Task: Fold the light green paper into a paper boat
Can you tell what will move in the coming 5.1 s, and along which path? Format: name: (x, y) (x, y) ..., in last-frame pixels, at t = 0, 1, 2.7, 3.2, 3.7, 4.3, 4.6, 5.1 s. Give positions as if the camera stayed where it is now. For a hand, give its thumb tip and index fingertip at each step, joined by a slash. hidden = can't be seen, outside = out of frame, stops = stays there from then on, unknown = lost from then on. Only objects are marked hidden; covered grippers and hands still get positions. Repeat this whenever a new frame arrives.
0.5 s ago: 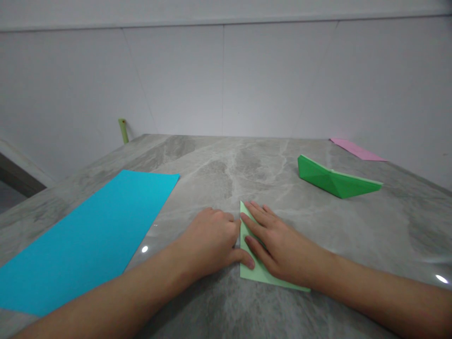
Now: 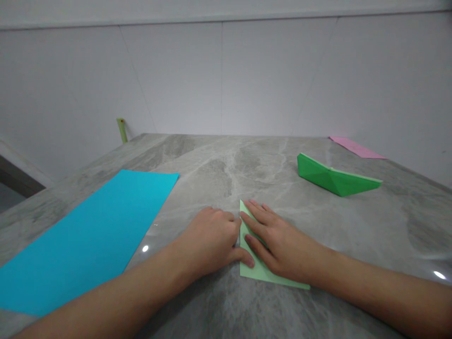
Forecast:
left hand: (255, 265)/(236, 237) (253, 265)/(235, 239) (269, 263)/(235, 237) (279, 267)/(240, 238) (277, 282)/(248, 229) (262, 261)/(248, 231) (265, 242)/(253, 224) (244, 197)/(243, 207)

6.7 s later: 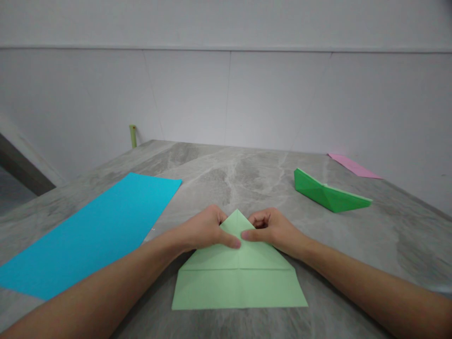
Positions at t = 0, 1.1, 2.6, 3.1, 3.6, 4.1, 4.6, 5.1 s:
light green paper: (239, 268) (244, 276) (230, 269) (225, 265) (221, 264) (222, 271) (220, 231) (225, 237)
left hand: (240, 248)/(235, 247) (246, 248)/(237, 252) (241, 222)/(236, 233) (240, 210)/(226, 227) (233, 214)/(243, 205) (246, 254)/(261, 232) (221, 211)/(221, 197) (219, 228)/(241, 215)
right hand: (242, 241)/(244, 238) (240, 234)/(243, 234) (241, 242)/(231, 236) (239, 257)/(251, 273) (242, 278)/(254, 291) (255, 309)/(264, 319) (250, 225)/(248, 227) (253, 221)/(247, 217)

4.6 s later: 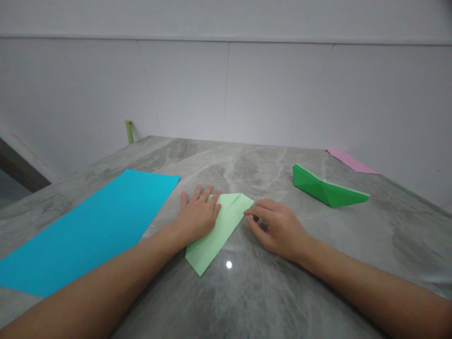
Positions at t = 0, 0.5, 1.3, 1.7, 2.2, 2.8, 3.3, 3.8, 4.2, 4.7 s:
light green paper: (219, 226) (224, 232) (228, 222) (232, 222) (237, 226) (237, 228) (237, 230) (241, 236) (242, 249) (241, 250)
left hand: (220, 206)/(220, 193) (218, 224)/(239, 210) (233, 227)/(236, 202) (234, 229)/(234, 202) (235, 230)/(232, 202) (235, 232)/(233, 202) (230, 220)/(235, 204) (235, 229)/(240, 209) (235, 237)/(250, 221) (234, 234)/(243, 211)
right hand: (248, 220)/(247, 222) (251, 216)/(246, 213) (234, 278)/(232, 280) (261, 263)/(274, 274) (257, 211)/(254, 213) (256, 211)/(254, 215) (256, 209)/(250, 211) (258, 207)/(250, 198) (260, 206)/(254, 193) (254, 209)/(249, 196)

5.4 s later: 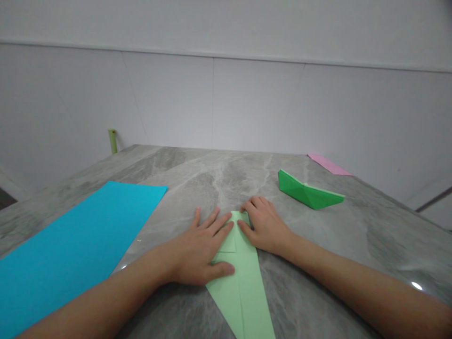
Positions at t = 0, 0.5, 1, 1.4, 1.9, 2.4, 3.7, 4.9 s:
light green paper: (237, 273) (230, 276) (231, 265) (233, 251) (236, 249) (236, 248) stops
left hand: (233, 274)/(237, 224) (230, 281)/(235, 222) (230, 222)/(227, 224) (225, 213)/(221, 214) (226, 214)/(226, 214) (227, 215)/(228, 212) (224, 213)/(226, 209) (223, 234)/(229, 238)
right hand: (241, 221)/(241, 214) (243, 216)/(241, 213) (254, 204)/(249, 192) (249, 211)/(243, 209) (247, 210)/(242, 202) (247, 209)/(241, 199) (244, 224)/(231, 201) (242, 219)/(233, 205)

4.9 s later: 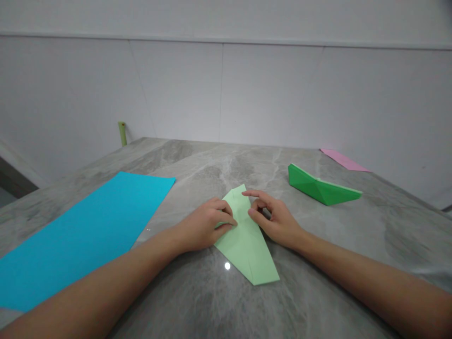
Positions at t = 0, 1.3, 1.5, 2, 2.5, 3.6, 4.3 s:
light green paper: (244, 237) (242, 236) (242, 236) (241, 236) (240, 237) (243, 251) (243, 256)
left hand: (232, 226)/(238, 230) (230, 227)/(239, 219) (230, 227)/(240, 218) (230, 227)/(235, 207) (232, 227)/(233, 207) (237, 260)/(240, 217) (236, 262)/(237, 214)
right hand: (251, 211)/(242, 197) (246, 226)/(245, 184) (245, 225)/(248, 183) (245, 224)/(235, 194) (240, 226)/(231, 202) (239, 225)/(226, 210) (241, 225)/(233, 204)

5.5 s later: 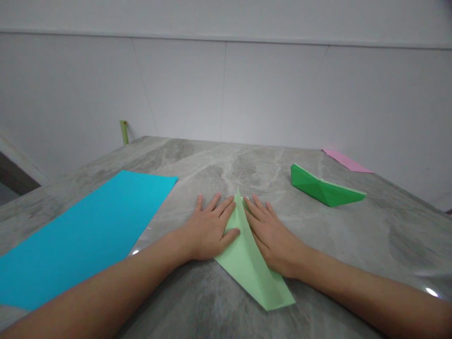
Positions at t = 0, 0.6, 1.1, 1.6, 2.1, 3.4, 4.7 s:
light green paper: (247, 256) (246, 254) (243, 256) (242, 242) (240, 244) (251, 224) (252, 221)
left hand: (239, 231)/(238, 205) (231, 220)/(240, 198) (239, 246)/(231, 224) (234, 229)/(226, 225) (230, 228)/(235, 229) (239, 249)/(251, 218) (235, 242)/(246, 209)
right hand: (246, 228)/(236, 207) (267, 226)/(263, 235) (250, 238)/(251, 232) (251, 222)/(252, 230) (249, 229)/(241, 231) (256, 208)/(248, 211) (256, 193)/(258, 183)

